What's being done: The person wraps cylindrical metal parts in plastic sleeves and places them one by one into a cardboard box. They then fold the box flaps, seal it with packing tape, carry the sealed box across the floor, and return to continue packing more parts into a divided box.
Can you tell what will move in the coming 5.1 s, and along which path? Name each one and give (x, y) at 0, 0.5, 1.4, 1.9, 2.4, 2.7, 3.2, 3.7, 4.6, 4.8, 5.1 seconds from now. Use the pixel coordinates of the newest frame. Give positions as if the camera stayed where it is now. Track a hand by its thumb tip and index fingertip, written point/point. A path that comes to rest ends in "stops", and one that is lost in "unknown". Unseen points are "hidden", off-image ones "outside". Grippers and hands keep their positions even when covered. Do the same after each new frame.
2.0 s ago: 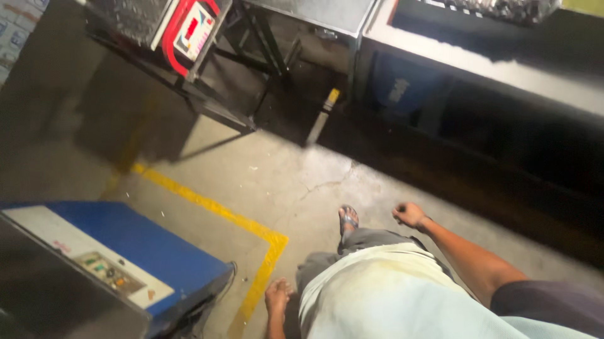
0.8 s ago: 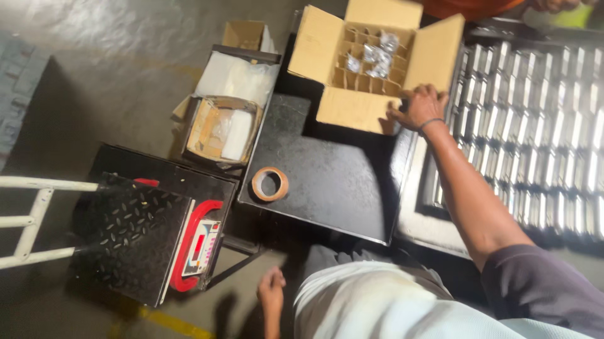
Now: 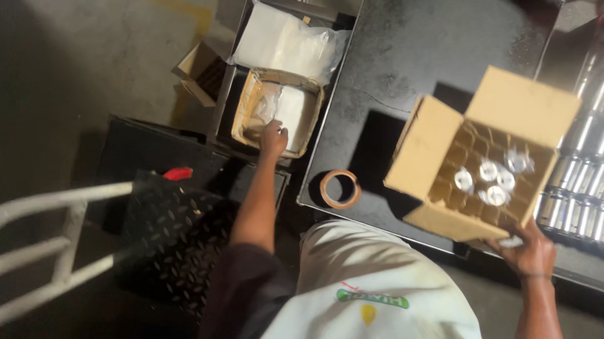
open cardboard box with dividers: (487, 173) (492, 202) (497, 201) (492, 205) (494, 200) (494, 202) (482, 190) (474, 187) stops
stack of white plastic sleeves: (290, 115) (290, 115) (297, 117) (300, 117) (303, 118) (304, 118) (294, 109) (444, 205) (530, 306) (510, 299) (518, 277)
left hand: (287, 122)/(284, 116) (295, 126)/(282, 115) (302, 109)/(299, 115) (308, 115)/(301, 114) (307, 120)/(301, 121) (301, 120)/(296, 116) (287, 117)/(288, 114) (408, 201)/(406, 193) (457, 290)/(475, 258) (438, 276)/(466, 257) (444, 238)/(465, 228)
right hand: (485, 237)/(504, 224) (488, 267)/(507, 260) (486, 266)/(509, 251) (487, 267)/(508, 253) (485, 262)/(506, 249) (484, 264)/(506, 252) (490, 244)/(510, 234) (441, 217)/(444, 197) (510, 307)/(512, 264) (504, 308)/(493, 272) (502, 286)/(492, 274)

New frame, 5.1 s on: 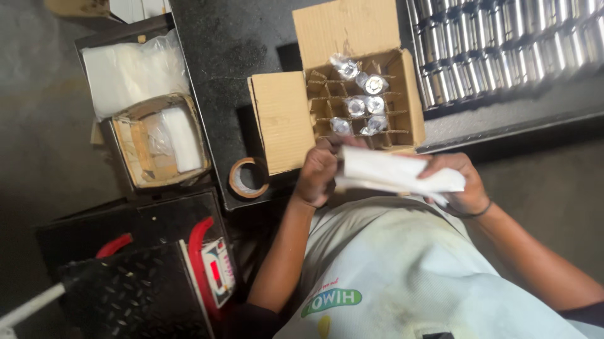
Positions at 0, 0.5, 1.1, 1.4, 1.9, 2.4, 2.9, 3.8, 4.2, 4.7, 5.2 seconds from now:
open cardboard box with dividers: (357, 104) (356, 105) (364, 103) (364, 105) (364, 106) (371, 100) stops
stack of white plastic sleeves: (396, 173) (291, 173) (307, 158) (308, 152) (310, 157) (341, 155) (375, 170) (358, 139) (362, 109) (340, 130) (367, 130)
left hand: (348, 169)/(362, 150) (289, 149)/(295, 152) (323, 150)/(330, 142) (325, 146)/(333, 142) (327, 148)/(332, 141) (324, 127)/(333, 118) (383, 141)/(380, 148) (342, 75)/(348, 77) (385, 123)/(376, 101) (317, 97)/(314, 91) (375, 111)/(375, 104)
right hand: (424, 181)/(413, 175) (404, 171)/(403, 141) (401, 158)/(410, 138) (341, 104)/(341, 83) (316, 102)/(330, 81) (355, 152)/(344, 147) (362, 174)/(348, 170) (359, 142)/(351, 136) (375, 137)/(369, 138) (372, 149)/(375, 140) (390, 140)/(395, 121)

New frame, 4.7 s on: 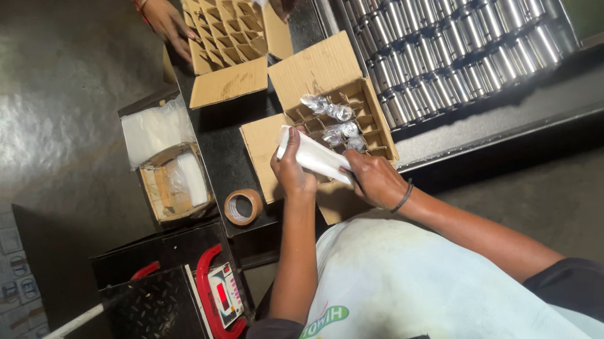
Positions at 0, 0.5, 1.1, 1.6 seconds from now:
stack of white plastic sleeves: (317, 157) (346, 154) (386, 129) (355, 139)
left hand: (291, 131)/(293, 125) (352, 136)/(356, 128) (392, 131)/(385, 132) (367, 136)/(359, 137)
right hand: (349, 172)/(351, 163) (366, 162)/(371, 143) (418, 140)/(423, 125) (447, 63)/(468, 45)

